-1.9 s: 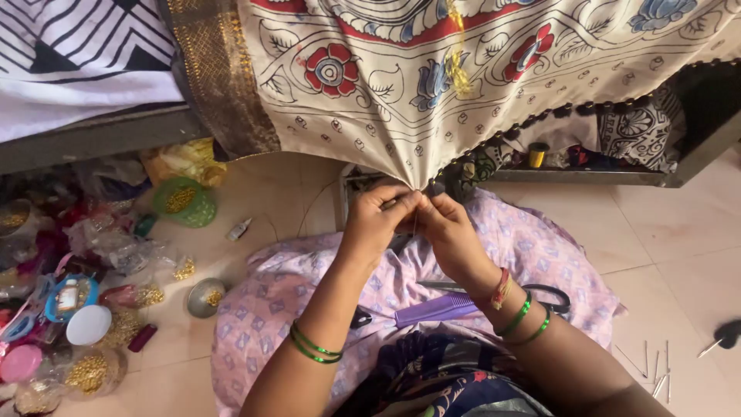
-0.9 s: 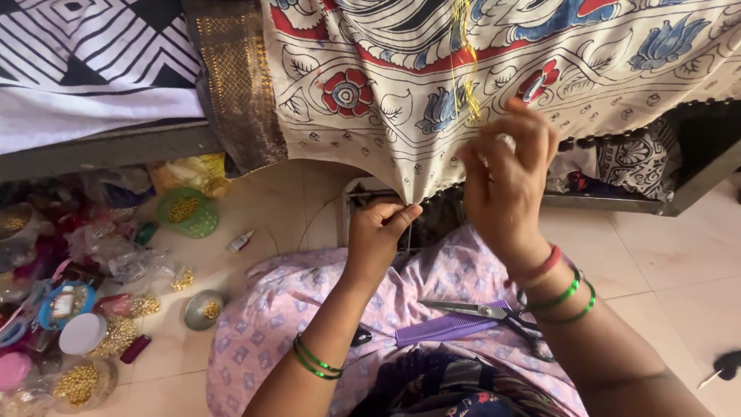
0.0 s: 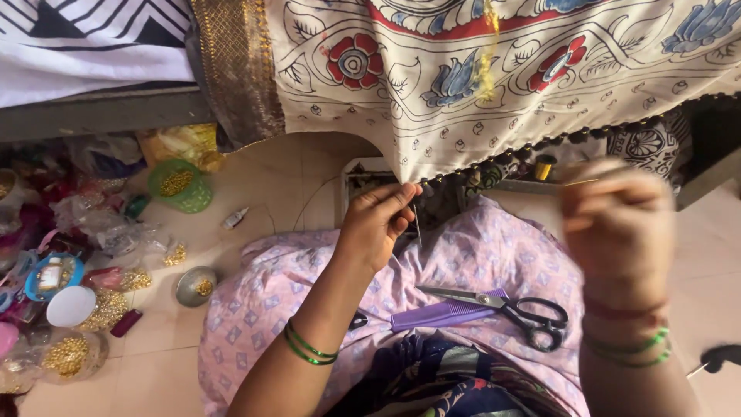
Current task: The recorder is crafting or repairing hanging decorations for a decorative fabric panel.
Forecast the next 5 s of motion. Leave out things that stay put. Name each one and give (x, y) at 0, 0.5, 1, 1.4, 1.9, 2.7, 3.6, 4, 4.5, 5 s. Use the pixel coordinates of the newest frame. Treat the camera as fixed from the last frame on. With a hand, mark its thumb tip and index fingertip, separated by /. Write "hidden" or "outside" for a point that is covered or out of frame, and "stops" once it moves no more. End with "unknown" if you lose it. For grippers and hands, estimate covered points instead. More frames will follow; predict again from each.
cream floral printed fabric panel: (452, 70) (450, 75) (454, 72) (463, 58) (462, 55) (462, 68) (461, 74) (460, 78) (449, 78) (444, 77)
left hand: (407, 190)/(413, 191) (415, 200)/(425, 199) (423, 209)/(427, 209) (406, 201)/(414, 190) (404, 195)/(399, 185) (400, 212)/(395, 205) (404, 212)/(394, 204) (396, 208)/(395, 203) (409, 212)/(401, 202) (410, 212)/(399, 209)
right hand: (587, 205)/(585, 203) (428, 243)/(415, 209) (449, 211)/(450, 209) (402, 189)/(385, 183) (401, 174)/(393, 170) (401, 193)/(370, 190) (429, 207)/(393, 195) (404, 197)/(394, 193) (425, 204)/(420, 203) (417, 206)/(416, 210)

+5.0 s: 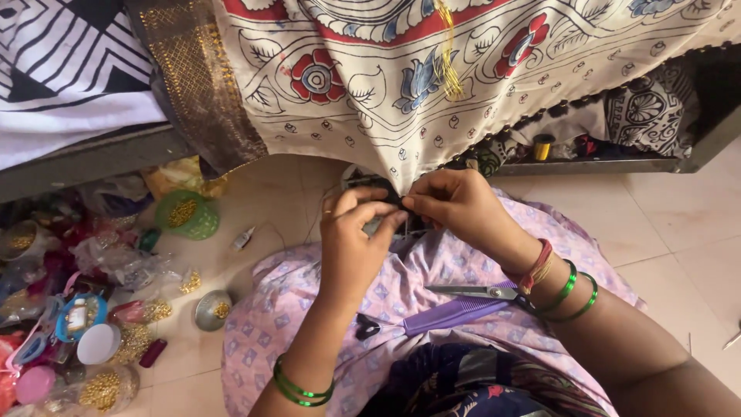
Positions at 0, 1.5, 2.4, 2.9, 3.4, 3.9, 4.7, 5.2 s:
left hand: (402, 212)/(391, 210) (408, 215)/(402, 208) (403, 218)/(401, 215) (405, 229)/(402, 223) (400, 219)/(398, 216) (403, 226)/(399, 217) (397, 223)/(396, 220) (405, 230)/(401, 223)
right hand: (410, 204)/(410, 207) (425, 213)/(405, 203) (413, 222)/(408, 202) (424, 201)/(421, 189) (425, 219)/(421, 209) (425, 229)/(408, 216) (419, 212)/(402, 200) (412, 197)/(403, 195)

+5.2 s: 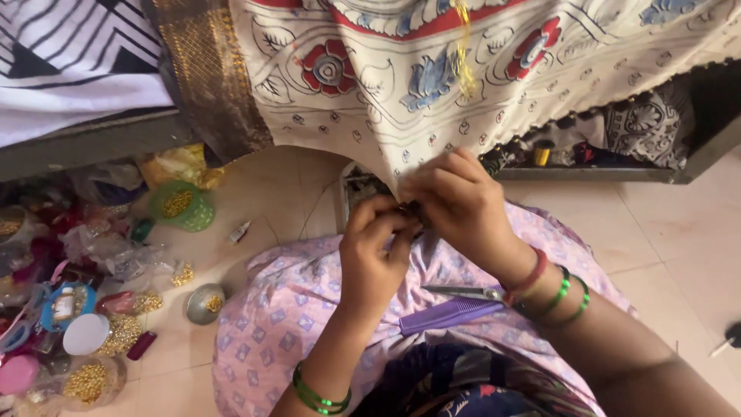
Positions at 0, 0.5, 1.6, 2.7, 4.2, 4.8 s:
cream floral printed fabric panel: (431, 70) (424, 65) (423, 67) (423, 68) (516, 22) (516, 22)
left hand: (411, 227)/(407, 220) (382, 202)/(388, 183) (417, 210)/(415, 200) (420, 211)/(417, 209) outside outside
right hand: (419, 194)/(410, 192) (418, 215)/(414, 213) (432, 207)/(429, 203) (437, 217)/(427, 202) unknown

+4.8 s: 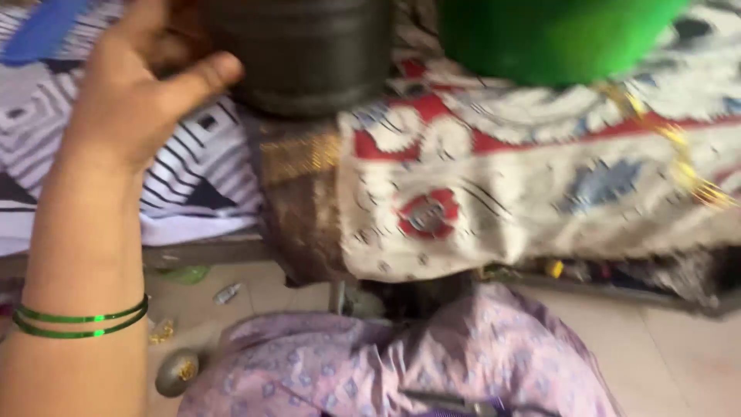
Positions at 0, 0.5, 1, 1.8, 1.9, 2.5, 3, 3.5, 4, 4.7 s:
cream floral printed fabric panel: (533, 174) (533, 174) (533, 174) (478, 187) (478, 190) (475, 186) (474, 199) (473, 188) (473, 182) (467, 189)
black-handled scissors: (486, 407) (486, 407) (499, 414) (569, 370) (569, 360) (567, 364) (536, 371) (551, 375) (576, 342) (562, 341)
sewing needle: hidden hidden hidden (447, 266) (447, 269) (446, 287) (406, 261) (436, 284) (433, 282) (431, 288)
left hand: (245, 87)/(226, 0) (447, 304)/(445, 292) (453, 258)/(451, 256) (439, 271)/(439, 272) (438, 268)/(438, 271) (442, 274)/(439, 272) (427, 275)/(423, 278) (423, 275)/(423, 258) (431, 285)/(436, 283) (425, 301)/(429, 297)

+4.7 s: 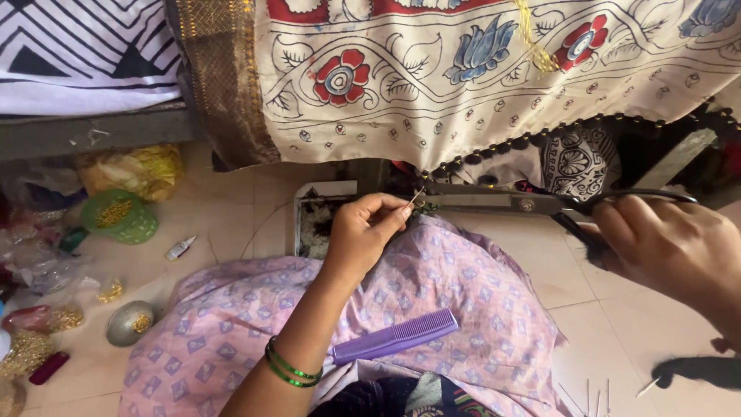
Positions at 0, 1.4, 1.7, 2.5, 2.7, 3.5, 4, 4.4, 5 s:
cream floral printed fabric panel: (452, 70) (448, 100) (448, 100) (449, 83) (451, 79) (445, 110) (452, 80) (448, 73) (456, 73)
black-handled scissors: (535, 204) (445, 308) (446, 319) (446, 319) (446, 319) (446, 319) (446, 319) (446, 319) (443, 294)
purple comb: (396, 337) (396, 337) (396, 337) (396, 337) (396, 337) (388, 334) (499, 196) (488, 215) (403, 346)
sewing needle: (413, 199) (379, 248) (439, 285) hidden hidden hidden hidden hidden hidden
left hand: (408, 211)/(411, 209) (385, 254)/(380, 226) (434, 277)/(428, 271) (439, 163)/(445, 165) (435, 185)/(438, 189) (441, 157)/(440, 160) (438, 179)/(436, 187) (433, 178)/(433, 188) (437, 167)/(427, 142)
right hand: (592, 245)/(609, 212) (466, 346)/(470, 324) (447, 304)/(443, 290) (534, 317)/(533, 304) (457, 341)/(453, 315) (411, 340)/(396, 322) (516, 202)/(491, 194) (494, 218)/(474, 218) (493, 341)/(485, 323)

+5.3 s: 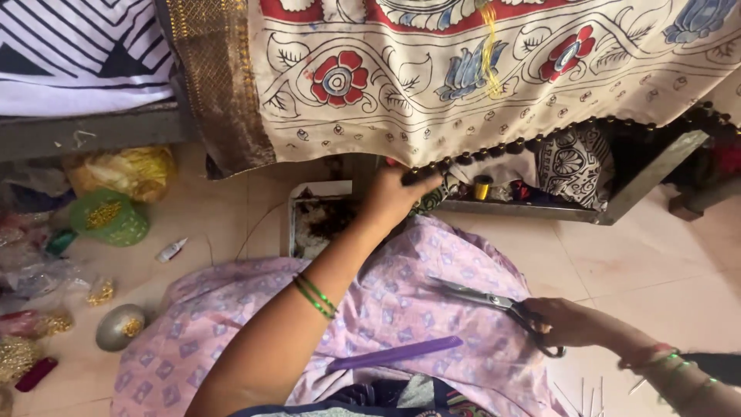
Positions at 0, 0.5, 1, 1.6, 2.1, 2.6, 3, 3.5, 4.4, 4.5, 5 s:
cream floral printed fabric panel: (446, 74) (441, 76) (440, 76) (444, 77) (450, 74) (446, 85) (443, 90) (412, 154) stops
black-handled scissors: (504, 302) (541, 231) (503, 203) (477, 197) (482, 252) (460, 299) (459, 298) (450, 290) (461, 272) stops
black thread bundle with needle: (712, 366) (712, 366) (712, 366) (712, 366) (712, 366) (712, 366) (712, 366) (712, 366) (712, 366) (712, 366) (679, 302)
left hand: (439, 182)/(429, 165) (415, 177)/(422, 184) (411, 193)/(421, 193) (410, 195)/(420, 197) (393, 212)/(369, 169) (405, 160)/(417, 164) (400, 161)/(412, 172) (288, 215)/(304, 205) (371, 321)/(368, 318) stops
right hand: (532, 338)/(515, 313) (556, 277)/(572, 259) (534, 256)/(548, 218) (509, 250)/(527, 214) (507, 287)/(514, 267) (500, 328)/(481, 296) (495, 314)/(488, 300) (479, 297)/(477, 290) (640, 353)/(647, 358) (627, 351)/(643, 367) (636, 348)/(641, 351)

